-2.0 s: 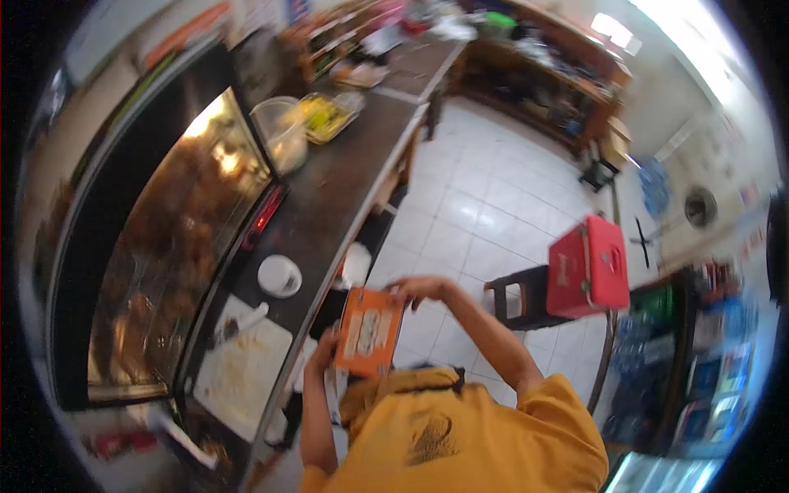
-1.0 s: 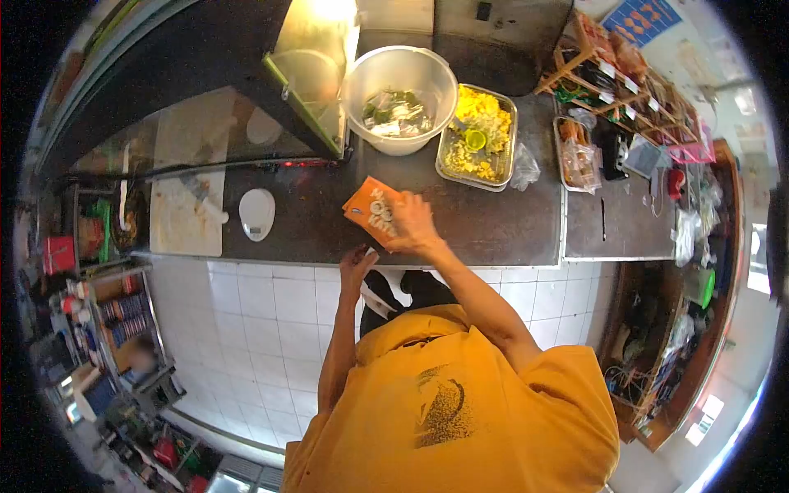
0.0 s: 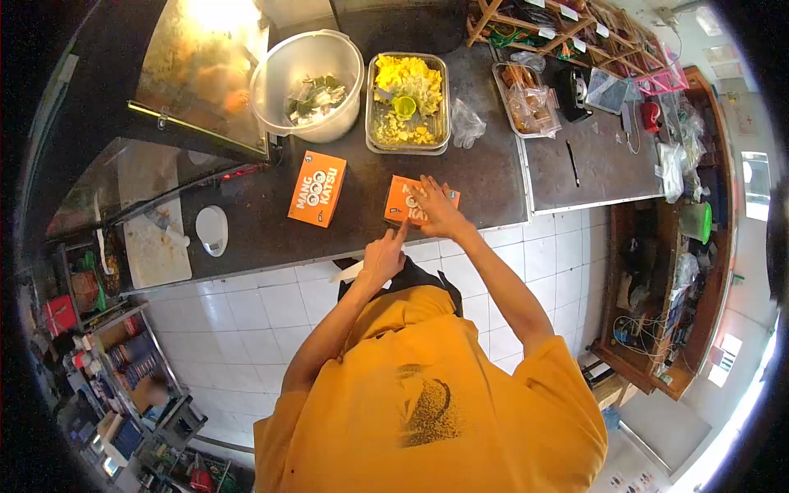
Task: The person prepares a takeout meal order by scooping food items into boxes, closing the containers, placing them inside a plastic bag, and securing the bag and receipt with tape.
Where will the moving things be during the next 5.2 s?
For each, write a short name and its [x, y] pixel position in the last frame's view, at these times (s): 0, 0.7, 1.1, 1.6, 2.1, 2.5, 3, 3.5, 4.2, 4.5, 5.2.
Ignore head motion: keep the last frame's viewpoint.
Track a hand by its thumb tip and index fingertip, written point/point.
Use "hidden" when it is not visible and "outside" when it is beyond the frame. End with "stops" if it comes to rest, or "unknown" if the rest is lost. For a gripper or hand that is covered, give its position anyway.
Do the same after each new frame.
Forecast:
orange Mang Katsu takeout box: [419, 203] [422, 197] [402, 214] stops
orange Mang Katsu takeout box: [317, 189] [317, 189] [314, 199] [338, 208] [343, 200] [329, 208] [340, 204] stops
white paper receipt: [353, 271] [377, 242] [360, 265] [352, 252] [350, 254] [282, 258] [264, 212] [227, 249] [209, 220] [198, 226] [242, 197]
clear sachets with green filling: hidden hidden hidden hidden hidden hidden hidden hidden hidden [289, 85] [391, 277]
left hand: [401, 256]/[404, 226] [370, 229]/[369, 236] [343, 229]/[325, 229] [330, 230]/[326, 236] [338, 235]/[339, 238] [234, 228]/[258, 212] [274, 210]/[276, 192] [231, 238]/[225, 236] [203, 222]/[209, 207] [182, 229]/[196, 203] [226, 192]/[249, 173]
right hand: [416, 221]/[412, 185] [436, 168]/[432, 162] [314, 187]/[285, 179] [332, 229]/[324, 184] [331, 189]/[331, 184] [288, 214]/[289, 184] [283, 238]/[288, 230] [294, 95]/[294, 92] [305, 106]/[309, 104] [286, 69]/[297, 67] [396, 266]/[402, 275]

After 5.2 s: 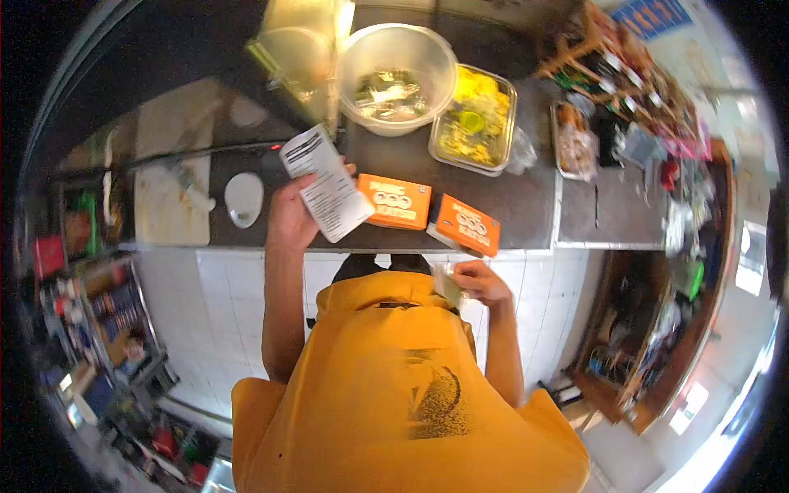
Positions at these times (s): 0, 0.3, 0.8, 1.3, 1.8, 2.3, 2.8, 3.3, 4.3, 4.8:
white paper receipt: [325, 182] [340, 209] [365, 219] [369, 176] [366, 183] [365, 188] [367, 188] [368, 192] [370, 171] [370, 170]
lime green measuring scoop: [471, 122] [471, 122] [471, 122] [471, 122] [472, 122] [465, 141] [488, 114] [466, 115] [471, 194] [408, 217]
clear sachets with green filling: [449, 285] [478, 234] [456, 229] [395, 227] hidden hidden hidden hidden hidden hidden
left hand: [312, 174]/[334, 158] [332, 204]/[347, 195] [361, 214]/[369, 212] [360, 165]/[371, 164] [360, 180]/[370, 178] [361, 185]/[365, 185] [362, 184]/[366, 185] [363, 190]/[369, 191] [366, 162]/[376, 166] [367, 158]/[377, 161]
right hand: [456, 277]/[459, 285] [487, 230]/[485, 236] [471, 227]/[471, 217] [406, 223]/[408, 226] [481, 134]/[480, 128] [477, 129]/[489, 116] [494, 132]/[498, 129] [467, 138]/[469, 140] [493, 214]/[485, 220] [413, 236]/[417, 234]

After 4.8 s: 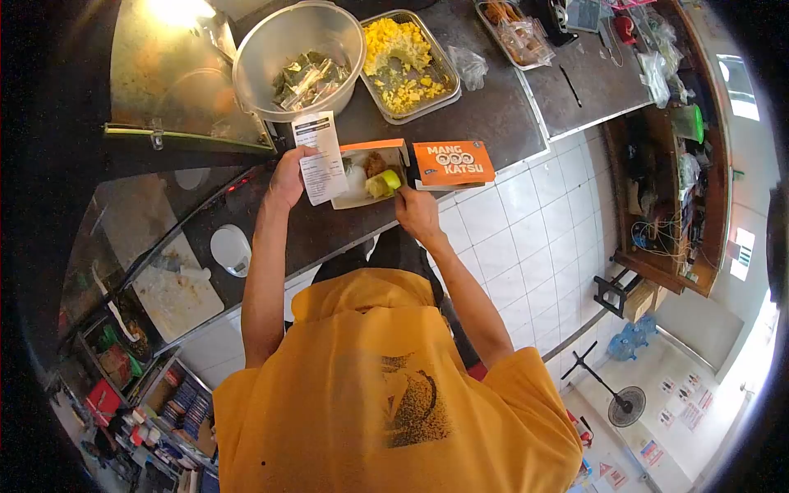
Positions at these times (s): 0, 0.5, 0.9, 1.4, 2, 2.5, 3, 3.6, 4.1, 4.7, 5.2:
orange Mang Katsu takeout box: [452, 164] [452, 164] [452, 164] [452, 164] [452, 164] [452, 164] [469, 149] [458, 152] stops
white paper receipt: [320, 158] [322, 158] [325, 165] [324, 172] [334, 176] [436, 174] [439, 127] [389, 148] [402, 95] [502, 119] [503, 137]
lime green measuring scoop: [387, 182] [412, 171] [430, 66] [407, 60] [400, 87] [524, 163] [471, 164] [528, 185] [401, 64] stops
left hand: [310, 149]/[322, 146] [312, 152]/[326, 148] [314, 160]/[328, 155] [314, 171]/[326, 165] [326, 175]/[338, 168] [425, 165]/[438, 169] [435, 112]/[447, 117] [381, 139]/[396, 132] [381, 90]/[394, 82] [501, 112]/[482, 103] [503, 129]/[477, 124]
right hand: [398, 199]/[402, 195] [421, 193]/[419, 189] [441, 81]/[443, 81] [419, 81]/[421, 79] [426, 80]/[422, 86] [556, 183]/[550, 184] [481, 186]/[481, 182] [543, 208]/[534, 207] [509, 90]/[505, 93] outside outside

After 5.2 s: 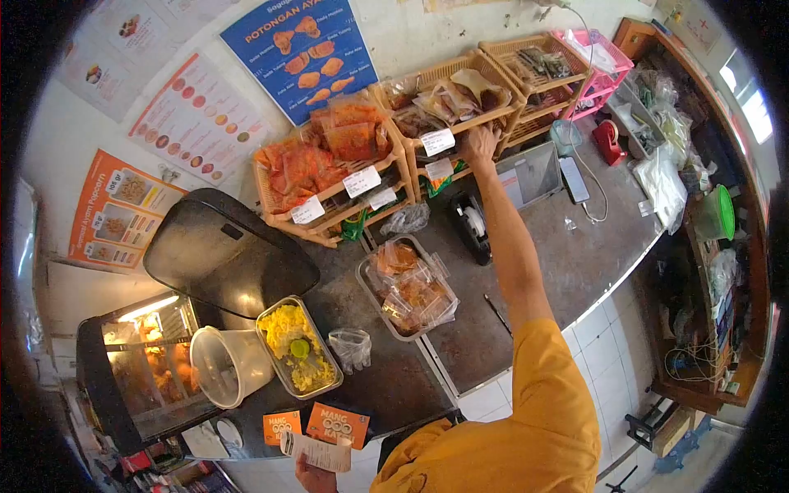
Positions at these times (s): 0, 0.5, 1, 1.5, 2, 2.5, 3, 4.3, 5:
white paper receipt: [317, 452] [312, 444] [317, 464] [332, 439] [292, 452] [264, 454] [456, 355] hidden [463, 346]
thin black pen: [497, 314] [497, 314] [497, 314] [497, 314] [497, 314] [497, 314] [497, 314] [486, 363] [476, 365]
dark brown sauce packets: hidden hidden [462, 314] [392, 469] [354, 474] hidden hidden hidden hidden
left hand: [300, 456]/[303, 439] [296, 448]/[300, 434] [303, 467]/[306, 458] [312, 445]/[320, 433] [273, 455]/[280, 448] [253, 463]/[259, 453] [437, 355]/[431, 349] unknown
right hand: [466, 134]/[468, 128] [444, 153]/[456, 150] [465, 301]/[462, 305] [384, 467]/[388, 472] [345, 468]/[349, 467] [307, 476]/[304, 459] [476, 375]/[481, 375] [495, 374]/[489, 369] [488, 373]/[483, 368]

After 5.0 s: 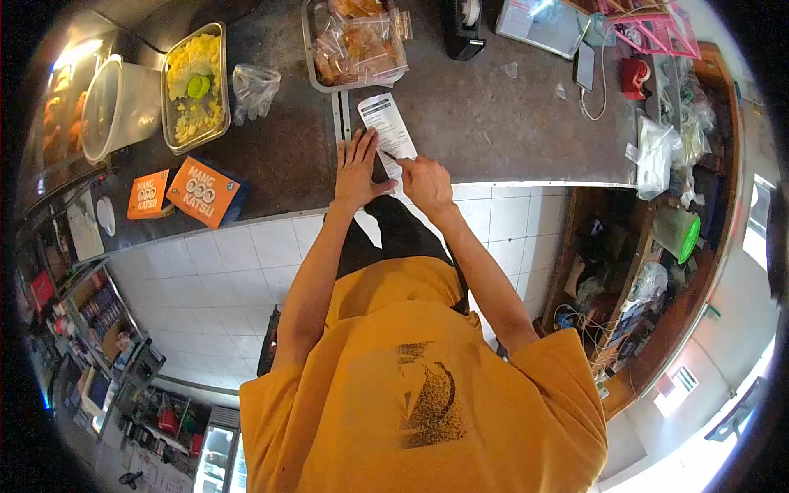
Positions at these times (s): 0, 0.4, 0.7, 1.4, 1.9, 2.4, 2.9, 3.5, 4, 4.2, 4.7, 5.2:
orange Mang Katsu takeout box: [205, 192] [205, 192] [205, 192] [243, 178] [255, 179] [256, 178] [255, 179] [255, 183] [262, 179] [264, 187] [295, 162] [311, 157]
white paper receipt: [388, 133] [411, 135] stops
thin black pen: [396, 159] [443, 123] [445, 131] stops
left hand: [393, 184]/[376, 135] [416, 171]/[398, 112] [275, 236]/[273, 226] [218, 203]/[216, 192] [213, 179]/[210, 169] [223, 179]/[221, 166] [206, 179]/[220, 166] [224, 207]/[218, 177] [232, 202]/[228, 184] [241, 216]/[238, 196] [297, 191]/[299, 172] [320, 182]/[323, 162]
right hand: [407, 171]/[403, 163] [450, 134]/[456, 128] [319, 214]/[327, 186] [279, 202]/[293, 178] [298, 201]/[300, 174] [292, 207]/[297, 186] [275, 203]/[294, 188] [281, 218]/[275, 195] [285, 210]/[283, 197] [295, 221]/[286, 206] [488, 72]/[493, 68] [490, 27]/[488, 33]

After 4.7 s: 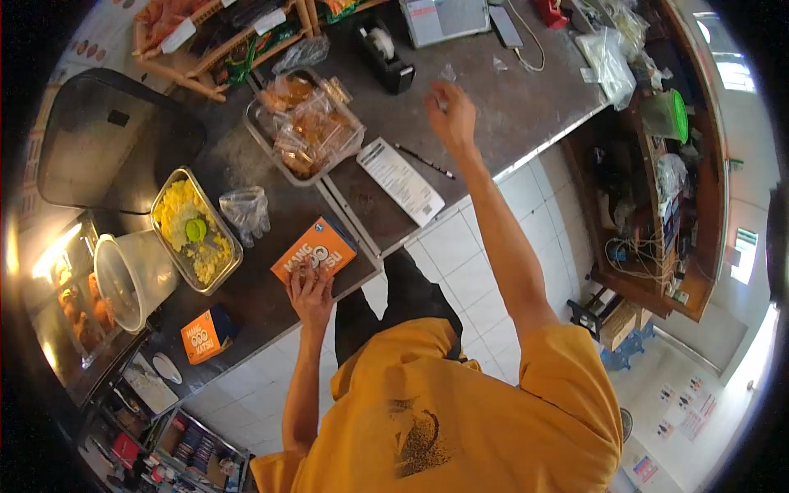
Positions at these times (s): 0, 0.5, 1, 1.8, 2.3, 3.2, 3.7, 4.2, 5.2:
orange Mang Katsu takeout box: [314, 254] [326, 244] [324, 242] [330, 232] [345, 219] [345, 219] hidden hidden hidden
orange Mang Katsu takeout box: [205, 335] [205, 335] [205, 335] [205, 335] [205, 335] [275, 308] [316, 260] stops
left hand: [330, 279]/[323, 263] [345, 262]/[339, 245] [347, 262]/[340, 245] [345, 261]/[316, 240] [263, 347]/[259, 344] [280, 335]/[279, 329] [293, 307]/[286, 299] [306, 292]/[296, 287] [313, 299]/[292, 287]
right hand: [429, 94]/[431, 88] [407, 52]/[408, 56] [408, 82]/[414, 90] [355, 249]/[361, 248] [297, 328]/[308, 319] [322, 287]/[321, 280] [353, 205]/[340, 198] [357, 224]/[355, 211] [350, 227]/[341, 216]

